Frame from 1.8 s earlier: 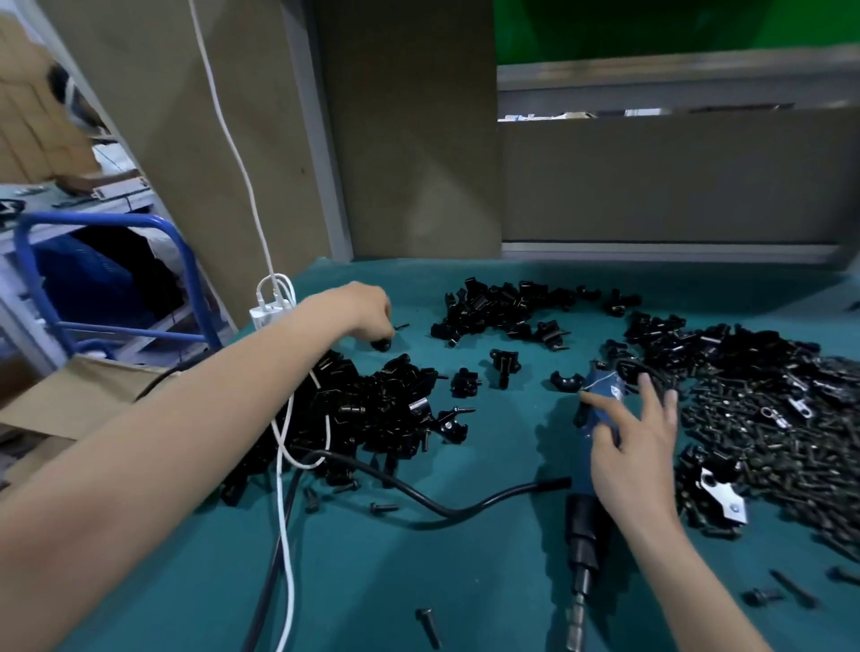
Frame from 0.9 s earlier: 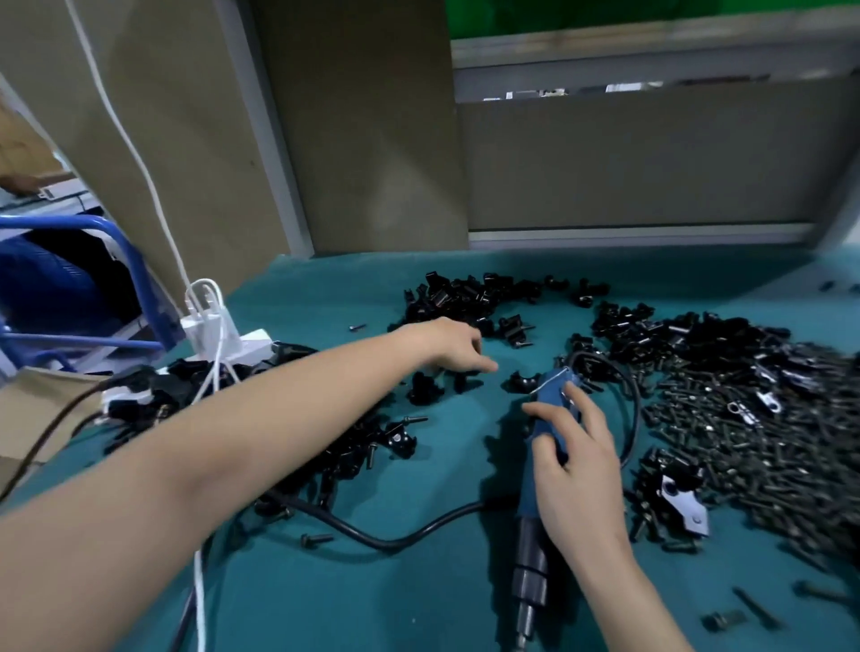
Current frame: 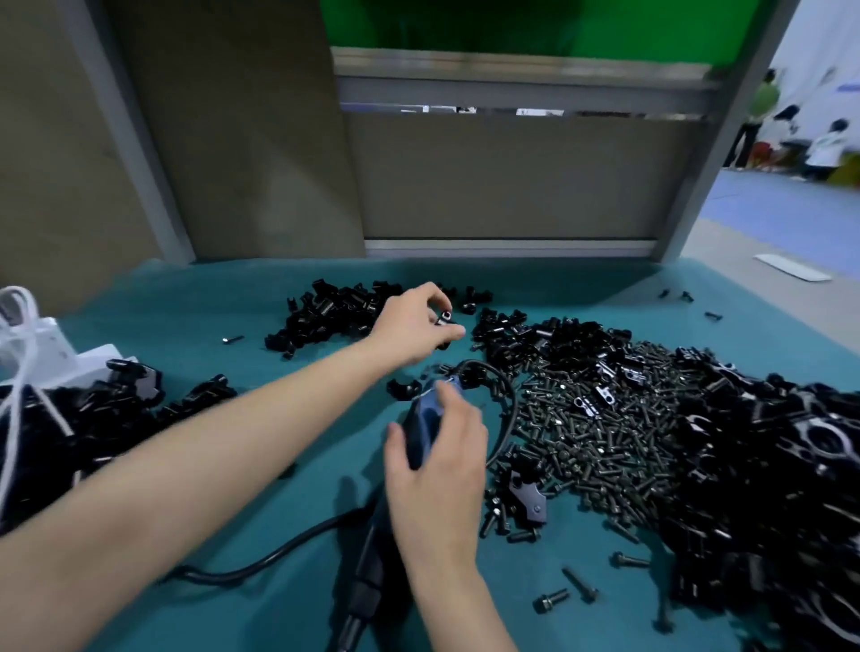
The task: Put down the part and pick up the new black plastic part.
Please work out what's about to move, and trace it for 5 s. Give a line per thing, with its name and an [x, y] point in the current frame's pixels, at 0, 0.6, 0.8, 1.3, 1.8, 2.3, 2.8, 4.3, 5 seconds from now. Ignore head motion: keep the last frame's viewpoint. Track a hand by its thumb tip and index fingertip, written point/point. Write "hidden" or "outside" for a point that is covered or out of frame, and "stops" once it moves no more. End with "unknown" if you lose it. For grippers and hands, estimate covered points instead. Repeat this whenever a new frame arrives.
blue electric screwdriver: [392, 500] [345, 500] stops
black plastic clamp half: [299, 440] [253, 504] [259, 478] [237, 531] [245, 529] [252, 520] [259, 504] [268, 514] [270, 513]
black plastic clamp half with holes: [445, 321] [323, 449] [348, 442] [303, 480] [304, 506] [297, 498] [307, 473] [305, 485] [305, 486]
left hand: [461, 329]/[448, 315] [318, 441]/[320, 422] [299, 489]/[319, 411] [310, 534]/[304, 391] [319, 542]/[327, 458] [315, 530]/[315, 481] [296, 516]/[299, 473] [293, 521]/[302, 483] [300, 520]/[300, 482]
right hand: [390, 421]/[426, 384] [326, 454]/[324, 437] [361, 438]/[337, 419] [325, 464]/[285, 460] [277, 504]/[267, 487] [296, 486]/[289, 483] [299, 487]/[289, 445] [302, 503]/[301, 468] [309, 507]/[310, 474]

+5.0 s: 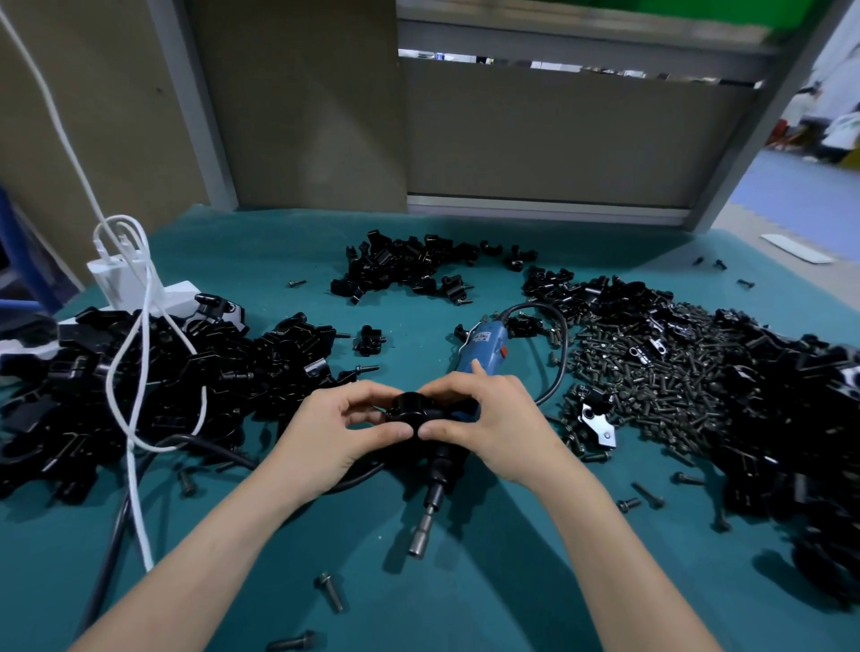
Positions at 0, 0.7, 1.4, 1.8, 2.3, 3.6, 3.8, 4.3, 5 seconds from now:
black plastic clamp half: [408, 417] [407, 411] [409, 413] [409, 412] [410, 410] [411, 415] [403, 415] [374, 413] [411, 415]
small dark metal screw: hidden hidden hidden hidden [595, 319] [403, 382] [392, 390] [380, 403] [401, 406]
left hand: [409, 433]/[410, 401] [405, 427]/[404, 399] [407, 430]/[405, 402] [405, 429]/[406, 402] [406, 429]/[411, 391] [420, 434]/[415, 411] [418, 433]/[409, 416] [417, 433]/[403, 428] [417, 435]/[411, 408]
right hand: [418, 422]/[415, 395] [641, 346]/[629, 345] [616, 338]/[614, 338] [611, 347]/[595, 346] [605, 317]/[595, 320] [399, 382]/[395, 379] [387, 390]/[384, 392] [373, 403]/[375, 401] [439, 384]/[447, 386]

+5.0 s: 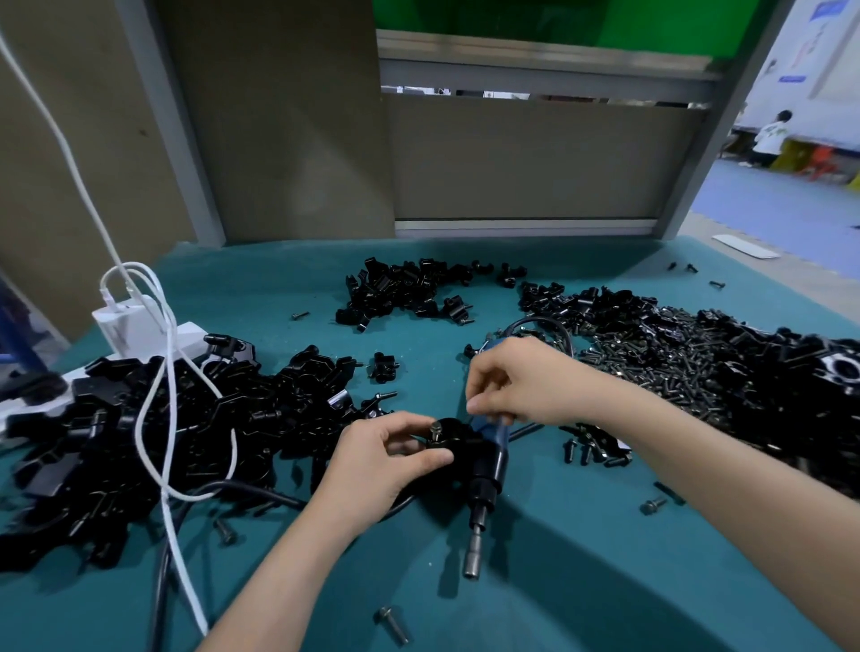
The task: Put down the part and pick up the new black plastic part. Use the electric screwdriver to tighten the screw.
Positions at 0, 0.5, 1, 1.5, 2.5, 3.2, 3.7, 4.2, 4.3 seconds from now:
blue electric screwdriver: [490, 437] [490, 437] [490, 437] [490, 437] [490, 437] [490, 424] [544, 299] [538, 298] [529, 291]
black plastic clamp half: [446, 438] [446, 438] [445, 439] [446, 412] [400, 426] [362, 423] [382, 431] [393, 437] [393, 438]
black plastic clamp half with holes: [453, 429] [452, 428] [452, 429] [455, 403] [411, 411] [363, 412] [390, 420] [401, 427] [401, 428]
small dark metal screw: [435, 430] [436, 430] [436, 429] [435, 410] [413, 400] [367, 399] [394, 403] [409, 415] [408, 416]
left hand: [453, 457]/[446, 431] [453, 457]/[450, 430] [452, 459]/[449, 430] [460, 431]/[445, 388] [440, 413]/[437, 398] [389, 398]/[397, 416] [419, 415]/[409, 428] [429, 425]/[406, 446] [427, 428]/[406, 445]
right hand: [467, 405]/[476, 406] [458, 410]/[468, 409] [452, 424]/[465, 415] [443, 383]/[437, 404] [417, 393]/[408, 413] [465, 395]/[494, 405] [566, 241]/[536, 240] [539, 249]/[538, 261] [533, 245]/[534, 257]

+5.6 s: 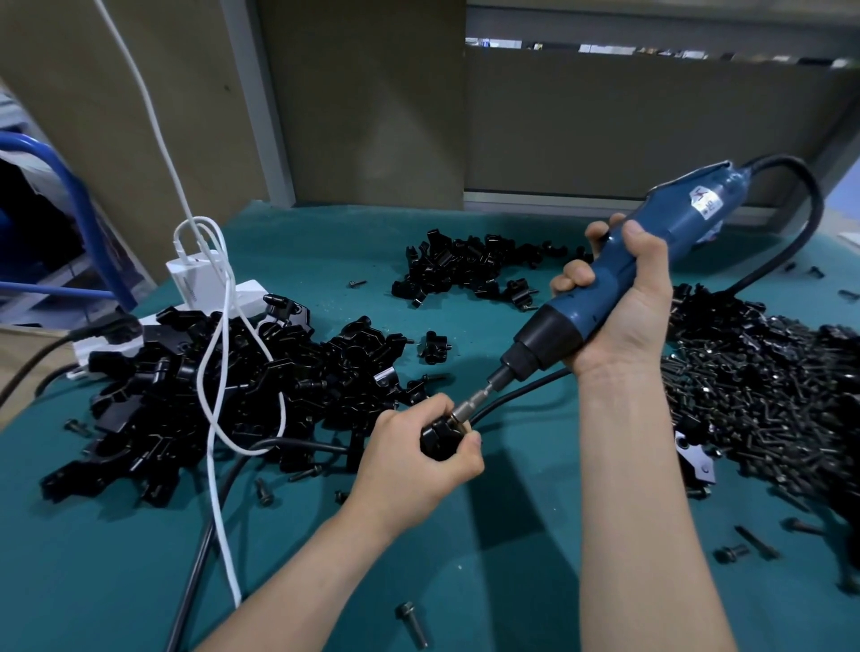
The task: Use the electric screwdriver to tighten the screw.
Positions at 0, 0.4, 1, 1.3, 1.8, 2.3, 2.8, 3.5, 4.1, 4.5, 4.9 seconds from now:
blue electric screwdriver: [611, 280] [609, 278] [605, 280] [658, 285] [653, 282] [628, 283] [621, 271] [610, 276] [600, 270] [594, 271] [594, 279]
black plastic clamp half: [438, 440] [436, 436] [432, 435] [453, 456] [432, 441] [430, 437] [433, 445] [431, 447] [426, 444] stops
black plastic clamp half with holes: [446, 432] [444, 428] [439, 426] [468, 447] [446, 430] [441, 427] [445, 435] [442, 438] [437, 434] stops
small dark metal screw: [456, 423] [454, 420] [447, 416] [484, 445] [466, 423] [454, 421] [456, 432] hidden hidden hidden hidden
left hand: [476, 434]/[453, 443] [475, 432]/[455, 442] [475, 428]/[464, 448] [493, 420]/[497, 468] [459, 390]/[467, 446] [453, 386]/[457, 442] [461, 400]/[471, 447] [463, 401]/[467, 443] [456, 399]/[465, 438] [456, 401]/[465, 439] [471, 412]/[478, 447]
right hand: [611, 226]/[610, 228] [610, 224]/[609, 225] [615, 222]/[605, 226] [707, 250]/[667, 212] [684, 221]/[662, 214] [649, 226]/[631, 224] [630, 216]/[618, 209] [618, 223]/[608, 217] [605, 221]/[597, 214] [598, 222]/[589, 218] [590, 223]/[588, 223]

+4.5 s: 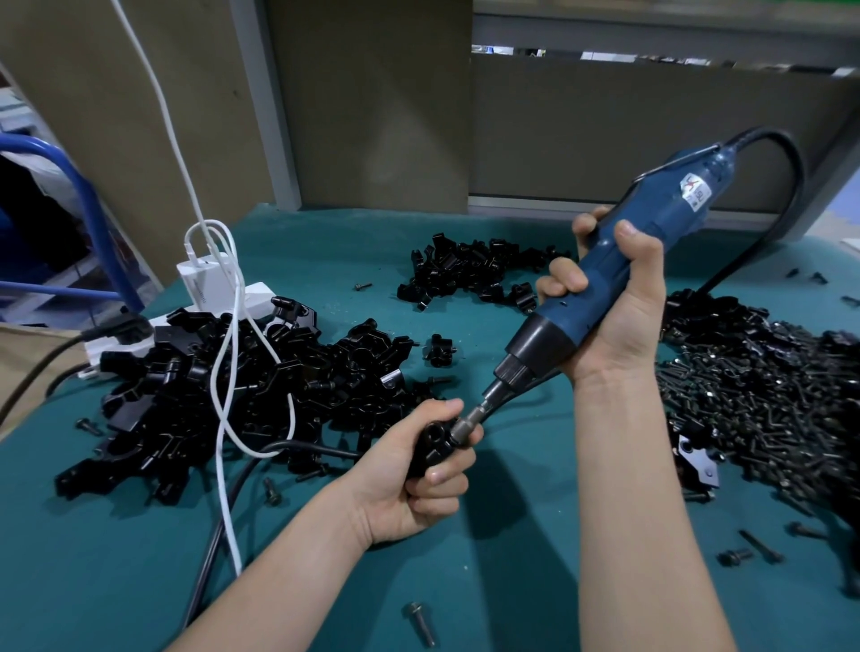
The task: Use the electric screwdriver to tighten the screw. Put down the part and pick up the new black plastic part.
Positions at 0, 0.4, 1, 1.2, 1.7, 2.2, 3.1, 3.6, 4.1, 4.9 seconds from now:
blue electric screwdriver: [601, 276] [600, 284] [623, 295] [641, 313] [576, 382] [570, 420] [559, 425] [571, 424] [585, 422] [585, 422]
black plastic clamp half: [430, 448] [433, 443] [437, 423] [439, 417] [330, 325] [357, 298] stops
black plastic clamp half with holes: [439, 438] [439, 433] [447, 412] [450, 406] [335, 320] [356, 290] stops
black plastic clamp half: hidden hidden hidden hidden hidden [501, 289] hidden hidden hidden [509, 416]
black plastic clamp half with holes: hidden hidden hidden hidden hidden hidden hidden [644, 305] [654, 289] [535, 403]
left hand: [463, 403]/[472, 441] [478, 413]/[484, 448] unknown
right hand: [605, 228]/[595, 224] [596, 230]/[595, 229] [660, 255]/[632, 233] [670, 269]/[651, 252] [592, 310]/[586, 317] [605, 346]/[643, 333] [652, 348]/[665, 336] unknown

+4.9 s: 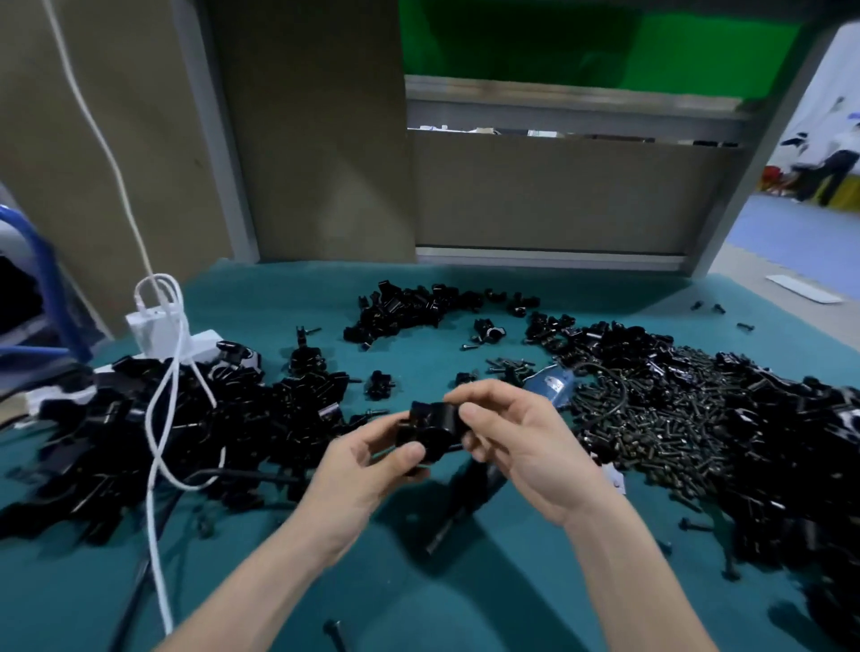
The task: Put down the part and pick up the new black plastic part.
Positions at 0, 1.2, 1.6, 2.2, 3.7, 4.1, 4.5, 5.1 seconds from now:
black plastic clamp half: [419, 433] [411, 460] [414, 466] [410, 436] [374, 455] [375, 457] stops
black plastic clamp half with holes: [441, 419] [429, 452] [430, 460] [426, 436] [382, 440] stops
small dark metal screw: hidden hidden hidden hidden hidden hidden [501, 356] [394, 435]
left hand: [427, 454]/[431, 415] [425, 485]/[425, 438] [411, 492]/[418, 461] [429, 462]/[426, 430] [412, 457]/[423, 450] [414, 458]/[425, 452] [413, 456]/[427, 453] [417, 456]/[421, 462]
right hand: [457, 411]/[447, 403] [415, 477]/[420, 451] [419, 493]/[421, 460] [425, 469]/[424, 446] [507, 362]/[508, 355] [508, 364]/[500, 355] [510, 358]/[505, 360] [394, 429]/[396, 428]

